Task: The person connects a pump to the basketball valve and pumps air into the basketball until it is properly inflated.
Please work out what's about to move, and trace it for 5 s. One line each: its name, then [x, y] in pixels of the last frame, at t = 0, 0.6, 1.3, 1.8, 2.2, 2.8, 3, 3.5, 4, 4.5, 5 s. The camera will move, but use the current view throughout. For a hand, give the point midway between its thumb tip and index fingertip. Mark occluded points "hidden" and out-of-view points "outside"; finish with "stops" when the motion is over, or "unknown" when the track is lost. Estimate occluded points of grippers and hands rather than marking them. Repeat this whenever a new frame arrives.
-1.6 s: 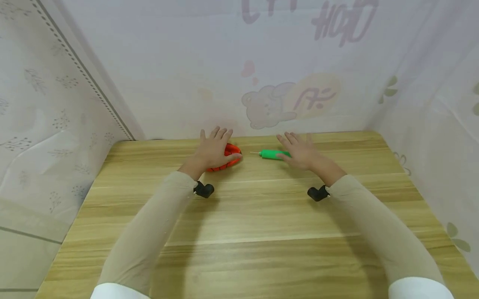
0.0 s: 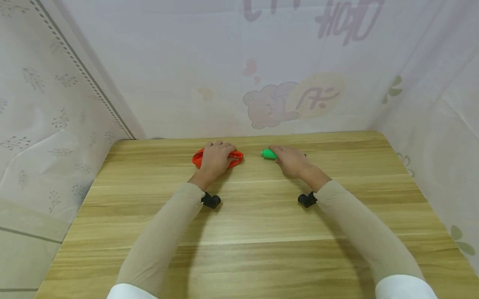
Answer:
small orange basketball: [219, 159] [217, 155] [219, 161] [223, 162] [227, 168] [223, 168] [224, 168] [226, 171] stops
green hand pump: [279, 154] [285, 154] [287, 162] [286, 165] [285, 168] [285, 172] [285, 173] [286, 174] [286, 175] [284, 167] [285, 170]
left hand: [230, 155] [228, 152] [227, 157] [233, 160] [235, 164] [238, 166] [240, 168] [244, 171] [246, 174] [244, 168] [244, 171]
right hand: [267, 153] [272, 153] [271, 160] [269, 165] [267, 168] [267, 172] [267, 173] [268, 175] [268, 177] [264, 169] [265, 172]

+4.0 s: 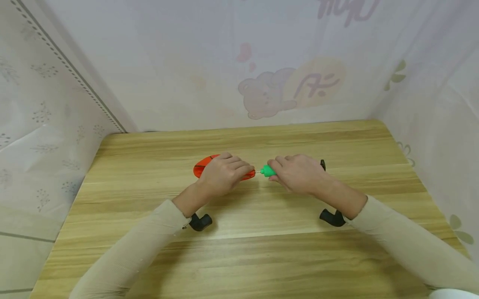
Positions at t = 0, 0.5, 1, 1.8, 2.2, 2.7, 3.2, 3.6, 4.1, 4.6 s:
small orange basketball: [224, 169] [224, 168] [224, 169] [226, 176] [226, 178] [225, 175] [225, 178] [227, 178] [227, 180] [229, 172]

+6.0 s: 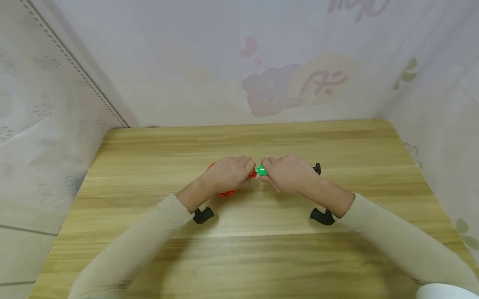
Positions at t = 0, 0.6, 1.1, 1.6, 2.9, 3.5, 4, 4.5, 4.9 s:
small orange basketball: [230, 177] [226, 162] [215, 149] [209, 141] [209, 153] stops
green hand pump: [280, 170] [280, 166] [268, 158] [254, 163] [250, 178] stops
left hand: [241, 173] [242, 166] [230, 154] [220, 149] [260, 187] [257, 181] [254, 182] stops
right hand: [262, 176] [265, 167] [281, 160] [274, 183] [268, 199] [268, 202] [270, 199] [289, 211] [298, 220]

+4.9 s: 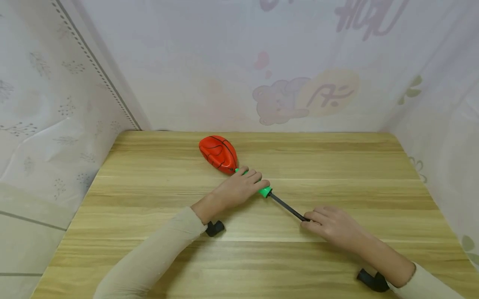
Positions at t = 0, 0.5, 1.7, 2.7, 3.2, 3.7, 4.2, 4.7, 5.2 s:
right hand: [301, 227] [289, 214] [296, 222] [274, 201] [275, 201] [301, 219] [291, 212] [271, 198] [287, 207]

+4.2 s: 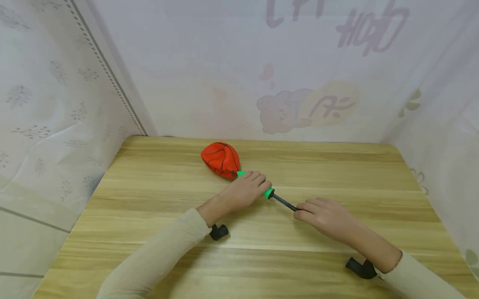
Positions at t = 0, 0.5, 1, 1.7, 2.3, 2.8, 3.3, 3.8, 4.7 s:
right hand: [293, 218] [274, 204] [289, 213] [297, 217] [274, 204] [290, 213] [304, 222] [295, 214] [278, 206]

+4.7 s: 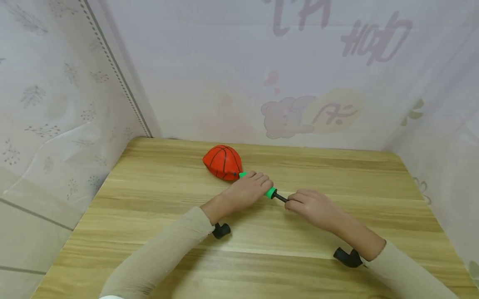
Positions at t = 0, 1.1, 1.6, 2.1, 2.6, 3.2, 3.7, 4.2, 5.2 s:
right hand: [280, 210] [300, 217] [277, 204] [283, 208] [304, 219] [292, 212] [273, 203] [294, 218] [273, 206]

